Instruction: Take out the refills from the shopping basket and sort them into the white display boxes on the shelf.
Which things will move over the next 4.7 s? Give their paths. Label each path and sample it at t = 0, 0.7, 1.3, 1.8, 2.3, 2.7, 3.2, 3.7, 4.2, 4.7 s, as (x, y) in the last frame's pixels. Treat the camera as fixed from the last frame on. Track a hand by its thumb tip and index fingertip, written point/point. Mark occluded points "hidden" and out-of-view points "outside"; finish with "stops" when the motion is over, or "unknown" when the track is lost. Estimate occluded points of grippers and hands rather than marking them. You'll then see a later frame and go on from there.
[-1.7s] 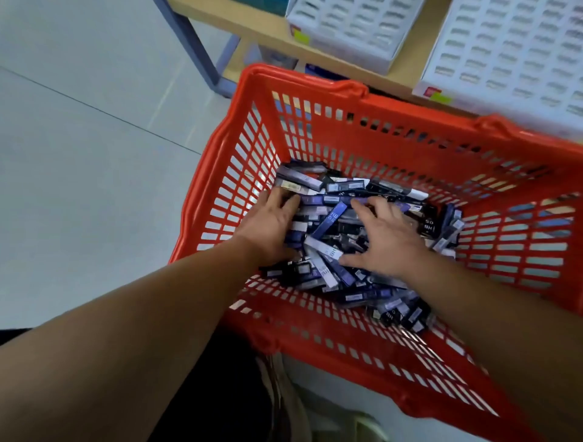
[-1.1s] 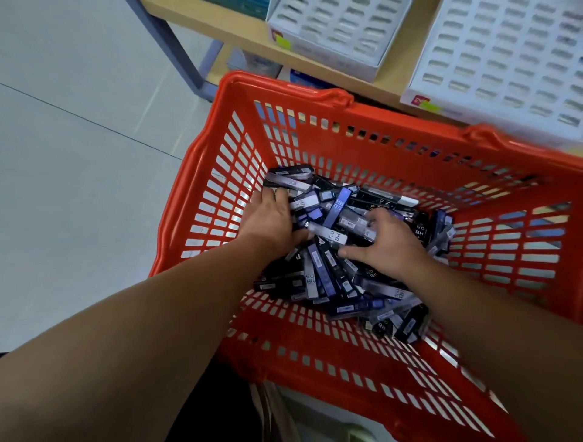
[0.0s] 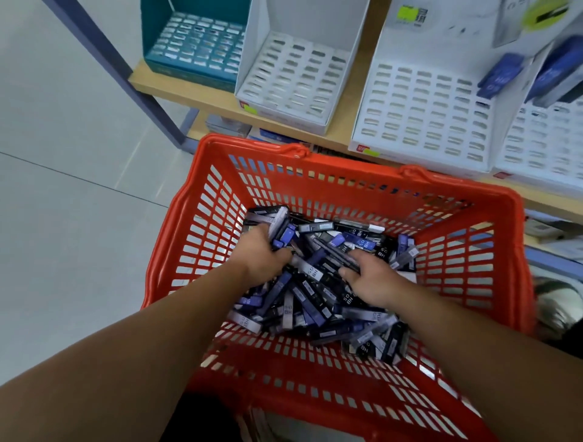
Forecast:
bunch of blue, black and clear refill cases: (281, 232) (300, 236) (409, 48) (496, 108) (483, 34) outside outside (556, 30) (542, 23) (514, 29)
black refill case: hidden (373, 282) outside outside outside outside outside outside outside outside
short black refill case: hidden hidden hidden hidden (534, 107) outside outside outside outside (575, 61)
black refill case: hidden hidden hidden hidden (393, 151) (452, 126) (480, 123) (507, 130) (496, 125) (471, 129)
left hand: (289, 251)/(281, 245) (331, 254)/(315, 246) (490, 174)/(444, 105) (559, 192)/(541, 146) (538, 101)/(514, 71) outside/(579, 13) outside outside outside/(573, 25) outside/(542, 38)
right hand: (342, 266)/(350, 248) (366, 241)/(367, 232) (495, 225)/(479, 255) (525, 165)/(536, 179) outside/(577, 137) outside outside outside outside outside

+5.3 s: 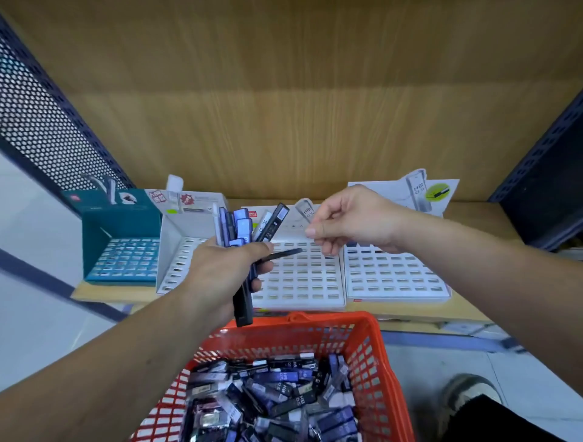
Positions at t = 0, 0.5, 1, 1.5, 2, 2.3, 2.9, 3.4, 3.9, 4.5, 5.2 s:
bunch of blue, black and clear refill cases: (238, 248) (240, 243) (237, 250) (244, 254) (243, 253) (245, 255) (259, 255) (254, 251) (286, 251) (328, 256) (330, 255)
short black refill case: (281, 254) (279, 231) (308, 222) (314, 237) (313, 236) (312, 235) (312, 229) stops
black refill case: (272, 224) (263, 205) (266, 226) (275, 233) (275, 231) (278, 235) (292, 236) (289, 236) (353, 233) (389, 236) (386, 237)
short clear refill case: hidden hidden hidden hidden hidden hidden hidden hidden (305, 232) (327, 234) (353, 236)
black refill case: (242, 304) (249, 289) (241, 303) (243, 307) (244, 306) (245, 309) (259, 308) (259, 298) (282, 300) (320, 304) (317, 305)
left hand: (273, 243)/(262, 240) (270, 229)/(269, 233) (265, 249)/(258, 243) (272, 253)/(263, 246) (272, 252)/(263, 245) (274, 257)/(265, 249) (290, 257)/(279, 247) (284, 235)/(281, 241) (317, 248)/(306, 243) (362, 257)/(347, 252) (361, 252)/(357, 254)
right hand: (306, 234)/(313, 236) (299, 228)/(296, 222) (318, 214)/(321, 221) (319, 222)/(324, 230) (320, 226)/(326, 232) (315, 224)/(324, 231) (317, 231)/(311, 233) (302, 224)/(298, 224) (357, 209)/(357, 203) (391, 235)/(389, 229) (360, 203)/(364, 219)

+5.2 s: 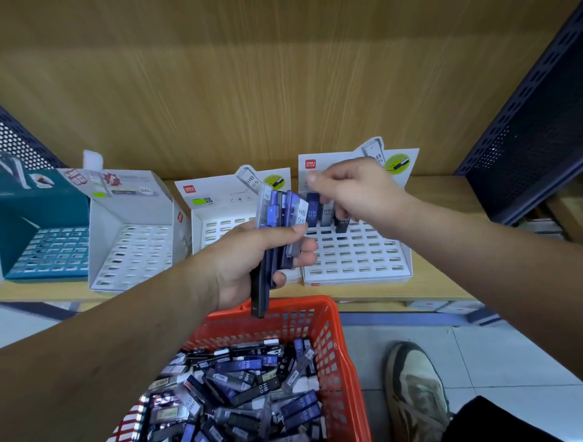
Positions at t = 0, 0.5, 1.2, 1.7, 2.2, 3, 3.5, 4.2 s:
bunch of blue, black and clear refill cases: (274, 237) (223, 236) (210, 264) (205, 276) (204, 263) (257, 238) (252, 245) (257, 240)
short clear refill case: (300, 215) (261, 228) (247, 208) (241, 216) hidden hidden hidden hidden
blue refill case: (291, 214) (242, 219) (225, 250) (224, 265) (222, 249) (332, 204) (312, 217) (311, 215)
black refill case: hidden hidden hidden hidden hidden (271, 216) (272, 237) (280, 219)
blue refill case: hidden hidden hidden hidden hidden hidden (256, 228) (270, 223)
clear refill case: (264, 205) (208, 206) (196, 239) (201, 249) (192, 238) (248, 210) stops
black refill case: (260, 294) (212, 296) (196, 318) (179, 334) (184, 318) (245, 293) (236, 299) (234, 299)
left hand: (307, 233)/(306, 235) (256, 228)/(255, 225) (234, 261)/(232, 255) (230, 275)/(231, 268) (230, 262)/(230, 256) (281, 237)/(280, 233) (285, 237)/(279, 235) (281, 249)/(280, 244)
right hand: (309, 177)/(314, 195) (270, 214)/(271, 208) (249, 206)/(244, 207) (256, 208)/(252, 213) (238, 213)/(254, 224) (336, 184)/(336, 175) (317, 207)/(314, 202) (318, 205)/(315, 207)

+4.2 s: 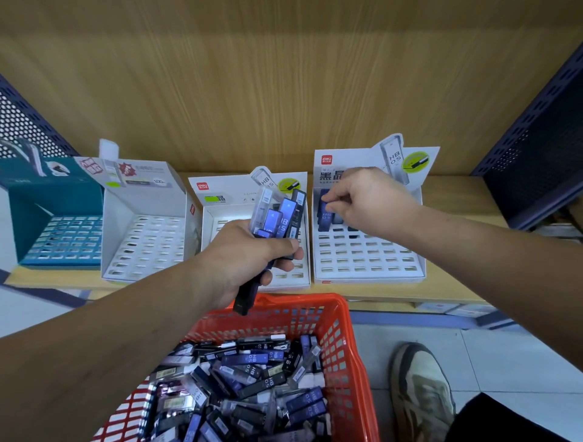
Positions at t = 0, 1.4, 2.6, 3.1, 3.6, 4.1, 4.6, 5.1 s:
bunch of blue, black and clear refill cases: (271, 235) (275, 246) (260, 260) (274, 253) (261, 252) (213, 260) (192, 262) (260, 246)
black refill case: (295, 215) (360, 219) (356, 229) stops
blue refill case: (285, 219) (310, 228) (331, 222) (326, 219) (323, 219) (324, 225) stops
clear refill case: (261, 210) (276, 214) hidden (272, 215) (268, 227) (219, 229) (257, 210) (348, 212)
black refill case: (247, 293) (258, 298) (256, 279) (271, 271) (249, 276) (201, 284) (183, 280) (250, 266)
left hand: (295, 245)/(294, 241) (307, 247)/(306, 244) (276, 243)/(284, 246) (294, 228)/(298, 241) (296, 264)/(282, 261) (249, 265)/(231, 269) (217, 258)/(214, 265) (285, 247)/(279, 248)
right hand: (333, 202)/(329, 204) (373, 204)/(365, 206) (334, 207)/(335, 206) (326, 208)/(325, 198) (316, 204)/(317, 205) (233, 202)/(240, 201) (257, 199)/(255, 195) (344, 185)/(345, 182)

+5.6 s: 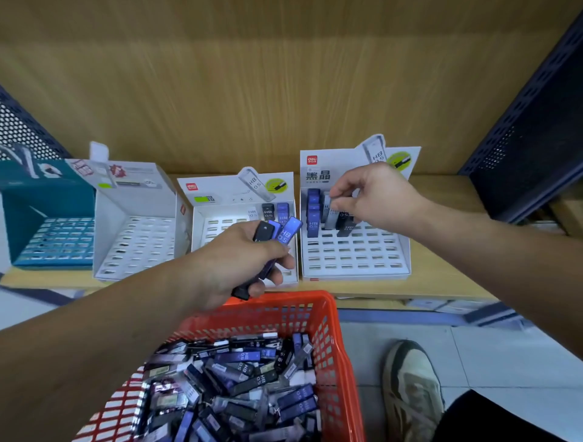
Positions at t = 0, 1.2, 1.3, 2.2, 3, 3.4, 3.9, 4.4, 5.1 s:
blue refill case: (287, 232) (329, 221) (324, 221) (313, 228) (323, 234) hidden hidden hidden hidden
black refill case: (254, 259) (254, 259) (258, 268) (283, 246) (356, 220) (349, 228) stops
blue refill case: (272, 230) (272, 228) (276, 234) (268, 239) (304, 222) (310, 217) (310, 231) (311, 235) (321, 228)
left hand: (285, 245)/(287, 242) (282, 243)/(283, 246) (274, 253)/(285, 254) (283, 252)/(289, 237) (320, 208)/(318, 232) (317, 210)/(313, 195) (313, 230)/(318, 226) (309, 232)/(319, 223) (152, 425)/(155, 416)
right hand: (334, 203)/(332, 198) (326, 203)/(332, 204) (323, 208)/(328, 206) (314, 226)/(309, 218) (372, 209)/(370, 203) (357, 227)/(355, 222) (350, 215)/(358, 218) (354, 217)/(368, 219) (213, 373)/(231, 339)

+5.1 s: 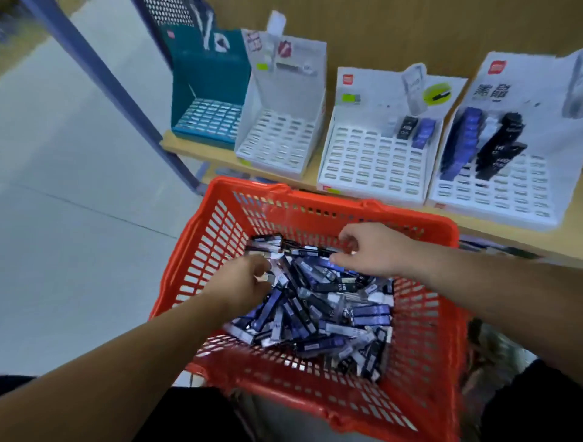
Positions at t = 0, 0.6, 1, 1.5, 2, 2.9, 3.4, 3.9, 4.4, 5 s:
small bunch of blue, black and clear refill cases: hidden hidden hidden (284, 276) (269, 266) (255, 152) (361, 84) (368, 89) (358, 87) (331, 76)
bunch of black and clear refill cases: hidden hidden hidden (312, 265) (318, 257) (345, 206) (465, 168) (530, 158) (513, 148) (523, 111)
left hand: (266, 280)/(267, 276) (293, 328)/(267, 276) (285, 300)/(260, 275) (291, 287)/(283, 278) (283, 275)/(281, 273) (285, 160)/(277, 179) (426, 85)/(405, 112) (415, 92)/(408, 106) (406, 89)/(388, 100) (369, 84)/(348, 97)
right hand: (327, 256)/(338, 239) (296, 320)/(332, 261) (299, 289)/(331, 264) (301, 281)/(320, 257) (312, 273)/(318, 258) (328, 238)/(315, 228) (427, 205)/(408, 194) (483, 121)/(461, 154) (466, 119)/(448, 131) (462, 87)/(456, 92)

